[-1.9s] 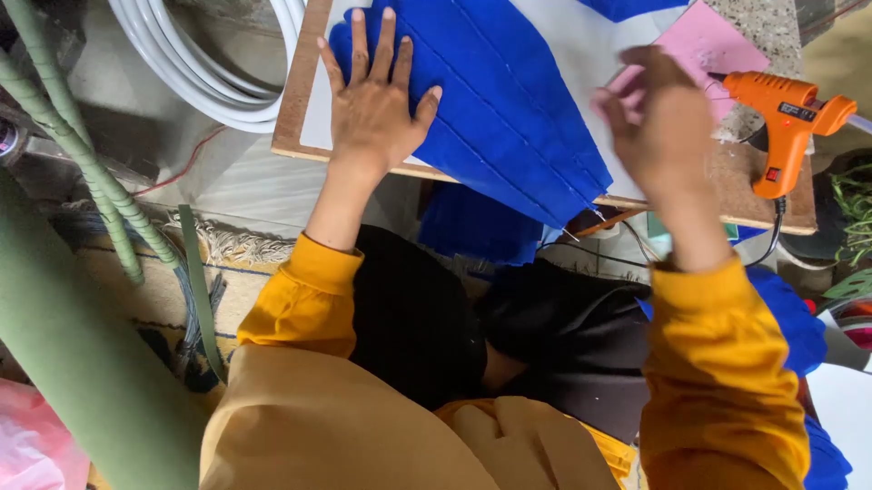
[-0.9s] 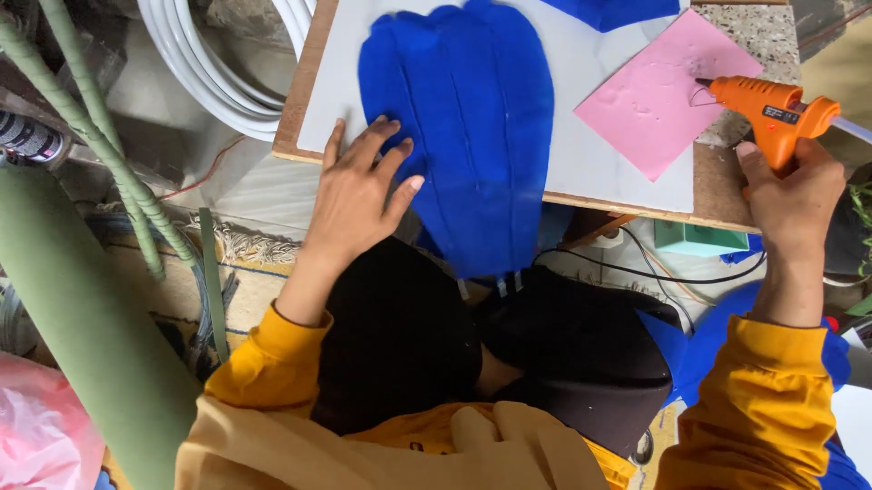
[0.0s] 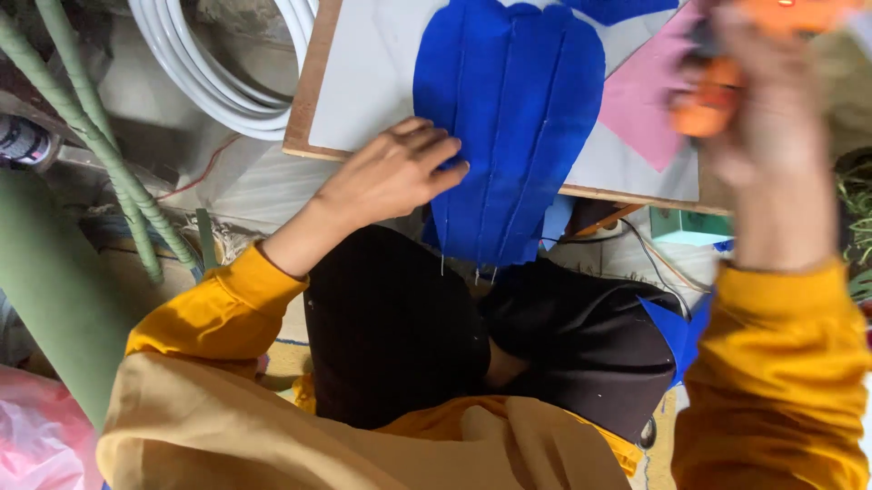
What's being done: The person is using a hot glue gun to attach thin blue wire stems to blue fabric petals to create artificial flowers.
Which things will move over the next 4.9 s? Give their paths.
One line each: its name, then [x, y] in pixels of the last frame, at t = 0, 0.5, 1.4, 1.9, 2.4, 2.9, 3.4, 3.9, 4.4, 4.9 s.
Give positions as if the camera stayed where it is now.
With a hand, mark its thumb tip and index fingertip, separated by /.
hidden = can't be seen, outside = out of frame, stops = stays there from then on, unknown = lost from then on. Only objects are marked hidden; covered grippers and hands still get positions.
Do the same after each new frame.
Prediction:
orange hot glue gun: [763, 20] [581, 14] [573, 12] [549, 26] [545, 80] hidden hidden hidden hidden [494, 31]
thin blue wire stem: [454, 129] [494, 145] [465, 118] [430, 96] [421, 101] [421, 101] [425, 102] stops
left hand: [440, 166]/[451, 160] [483, 138]/[471, 145] [467, 92]/[477, 66] [453, 59]/[455, 30] [451, 53]/[457, 22] [450, 52]/[457, 23] [453, 52]/[459, 23] [455, 55]/[458, 24] [452, 52]/[460, 20] [454, 53]/[460, 17]
right hand: [732, 16]/[715, 18] [560, 39]/[552, 41] [547, 11]/[541, 11] [521, 20]/[526, 24] [525, 16]/[534, 42] [526, 11]/[537, 40] [521, 13]/[536, 35] [525, 1]/[532, 28] [528, 6]/[537, 31] [526, 17]/[542, 27]

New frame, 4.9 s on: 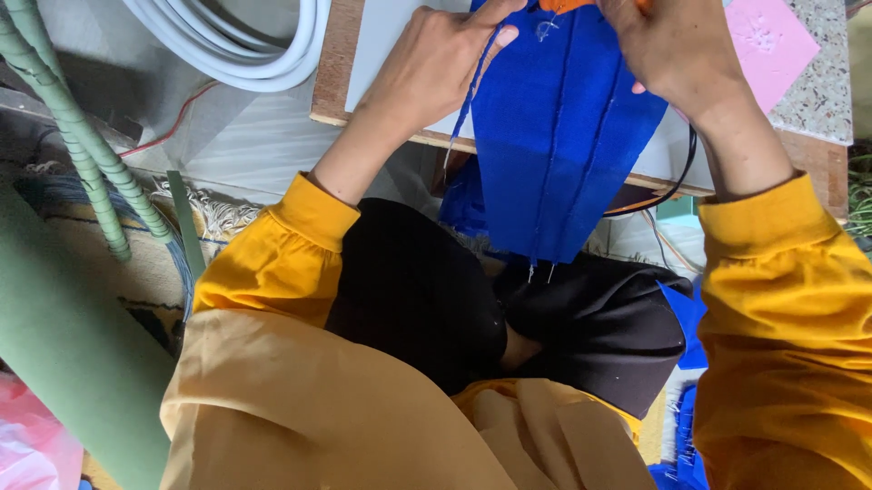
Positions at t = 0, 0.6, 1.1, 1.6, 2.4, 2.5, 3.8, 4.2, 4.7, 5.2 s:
orange hot glue gun: [565, 4] outside outside outside outside outside [808, 87] outside outside outside
blue fabric petal: [559, 103] [559, 103] [559, 103] [559, 103] [559, 103] [559, 103] [559, 103] [559, 103] [559, 103] [590, 71]
thin blue wire stem: [474, 82] [476, 75] [472, 71] [472, 67] [475, 65] [475, 66] [533, 95] [523, 87] [508, 84] [523, 84]
left hand: [513, 26]/outside [505, 27]/outside [507, 22]/outside [506, 23]/outside [507, 20]/outside [506, 18]/outside [538, 67]/[533, 18] [490, 43]/[529, 17] [508, 4]/outside [510, 2]/outside
right hand: outside/[617, 3] outside/[602, 4] outside [592, 10]/[620, 65] outside outside [796, 93]/[768, 136] outside/[840, 142] outside/[865, 142] outside/[864, 156]

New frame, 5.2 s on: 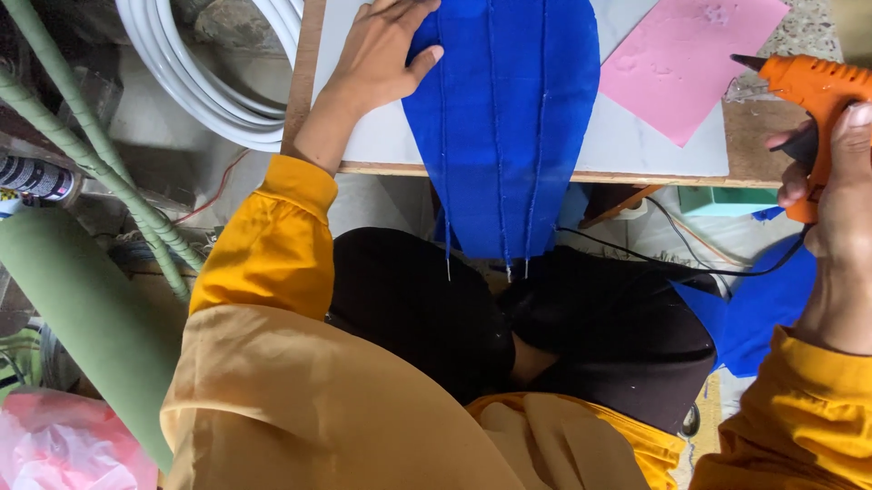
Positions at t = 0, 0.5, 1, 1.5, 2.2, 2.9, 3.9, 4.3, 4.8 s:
orange hot glue gun: [827, 95] [822, 103] [819, 108] [824, 116] [839, 169] [697, 222] [764, 200] [743, 174] [671, 132]
blue fabric petal: [501, 98] [508, 93] [505, 88] [504, 89] [479, 124] stops
thin blue wire stem: [443, 122] [463, 113] [460, 112] [460, 110] [456, 142] [456, 142] [456, 142] [456, 142] [453, 159]
left hand: [433, 46]/outside [453, 47]/outside [425, 29]/[428, 15] [443, 48]/[423, 15] outside [666, 393]/[669, 400] [484, 247]/[497, 247] [439, 161]/[443, 137] [456, 180]/[451, 191]
right hand: [871, 105]/[811, 119] [856, 113]/[806, 126] [850, 122]/[807, 125] [858, 129]/[809, 132] [791, 190]/[784, 187] [721, 213]/[736, 212] [728, 207]/[763, 210] [704, 189]/[734, 193] [636, 159]/[648, 138]

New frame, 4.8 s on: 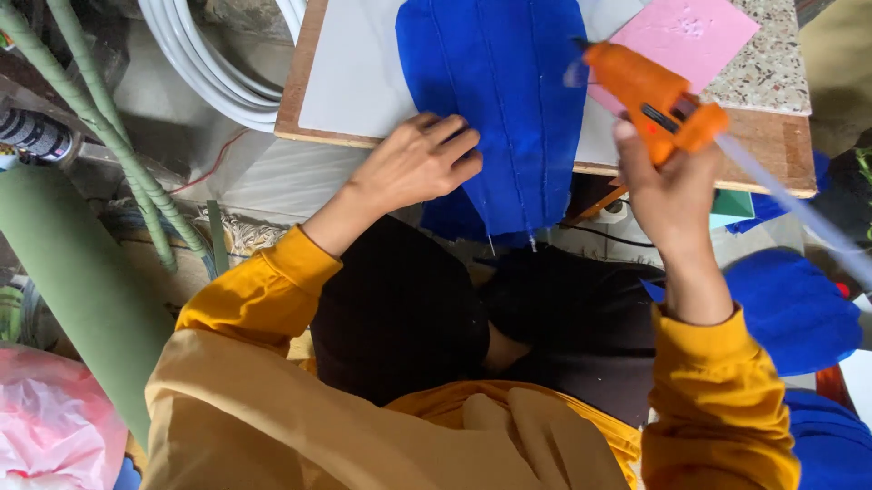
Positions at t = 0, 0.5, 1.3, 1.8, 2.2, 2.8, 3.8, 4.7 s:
orange hot glue gun: [654, 103] [507, 22] [471, 16] [470, 13] [472, 15] [480, 32] [499, 79] [516, 125]
thin blue wire stem: [459, 116] [435, 117] [422, 124] [423, 121] [424, 122] [427, 123] stops
left hand: [461, 148]/[456, 157] [446, 136]/[436, 113] [438, 137]/[426, 107] [437, 136]/[427, 108] [438, 138]/[428, 108] [440, 139]/[428, 111] [443, 140]/[431, 110] [435, 139]/[436, 111]
right hand: [623, 128]/[634, 110] [494, 47]/[509, 80] [475, 27]/[499, 51] [469, 25]/[489, 38] [467, 32]/[491, 52] [476, 54]/[502, 74] [497, 106]/[530, 116] [512, 147]/[546, 152]

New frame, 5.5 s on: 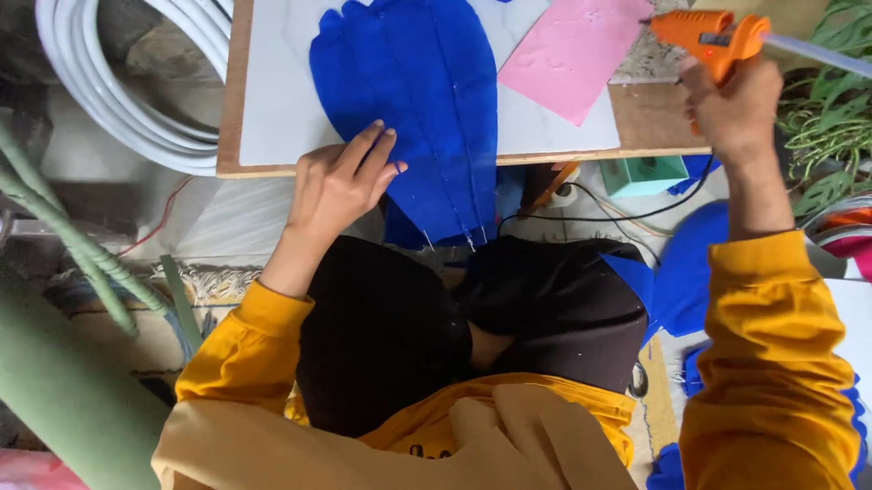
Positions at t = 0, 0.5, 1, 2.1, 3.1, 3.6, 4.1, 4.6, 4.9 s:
orange hot glue gun: [711, 38] [682, 49] [671, 44] [671, 44] [671, 44] [671, 44] [677, 43] [634, 83] [627, 107]
blue fabric petal: [413, 102] [413, 102] [411, 97] [397, 79] [348, 106] [348, 106] [348, 106] [348, 106] [369, 106]
thin blue wire stem: [387, 133] [393, 139] [343, 133] [346, 117] [321, 133] stops
left hand: [401, 157]/[383, 133] [416, 163]/[391, 135] [403, 165]/[391, 129] [395, 85]/[350, 75] [353, 69]/[302, 20] [373, 137]/[330, 94] [340, 124]/[333, 100] [399, 177]/[396, 171] [350, 144]/[324, 91]
right hand: [696, 67]/[698, 69] [670, 82]/[687, 60] [421, 214]/[413, 210] [428, 206]/[420, 193] [707, 141]/[713, 131] [688, 106]/[720, 78] [671, 84]/[678, 75] [603, 107]/[620, 67] [600, 133]/[609, 113]

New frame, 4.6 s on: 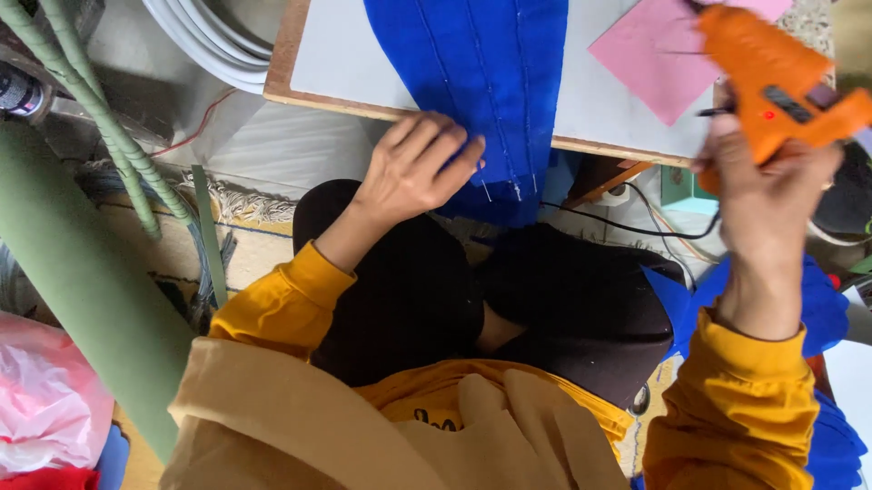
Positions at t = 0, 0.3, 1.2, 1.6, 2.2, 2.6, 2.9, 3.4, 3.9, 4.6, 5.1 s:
orange hot glue gun: [774, 90] [757, 115] [765, 116] [741, 117] [692, 85] [644, 96] [622, 97] [688, 71] [635, 91] [654, 89] [564, 95]
blue fabric petal: [477, 49] [490, 58] [471, 34] [459, 40] [461, 47] [461, 46] [459, 47] [475, 28] [458, 32] [444, 32] [455, 39]
thin blue wire stem: [441, 68] [441, 68] [441, 68] [441, 68] [446, 62] [442, 61] [443, 61] [459, 54] [433, 51] [406, 45] [420, 56]
left hand: [477, 145]/[476, 138] [436, 100]/[418, 40] [557, 142]/[558, 133] [567, 146]/[549, 114] [471, 101]/[482, 83] [480, 132]/[489, 113] [481, 139]/[493, 122] [557, 159]/[553, 165] [506, 172]/[464, 130] [466, 162]/[441, 122] [446, 154]/[443, 113]
right hand: [717, 112]/[751, 70] [706, 139]/[722, 120] [710, 145]/[721, 126] [695, 146]/[700, 133] [662, 118]/[653, 110] [617, 135]/[613, 126] [599, 138]/[592, 124] [652, 115]/[643, 101] [607, 132]/[601, 124] [625, 130]/[615, 112] [545, 135]/[541, 126]

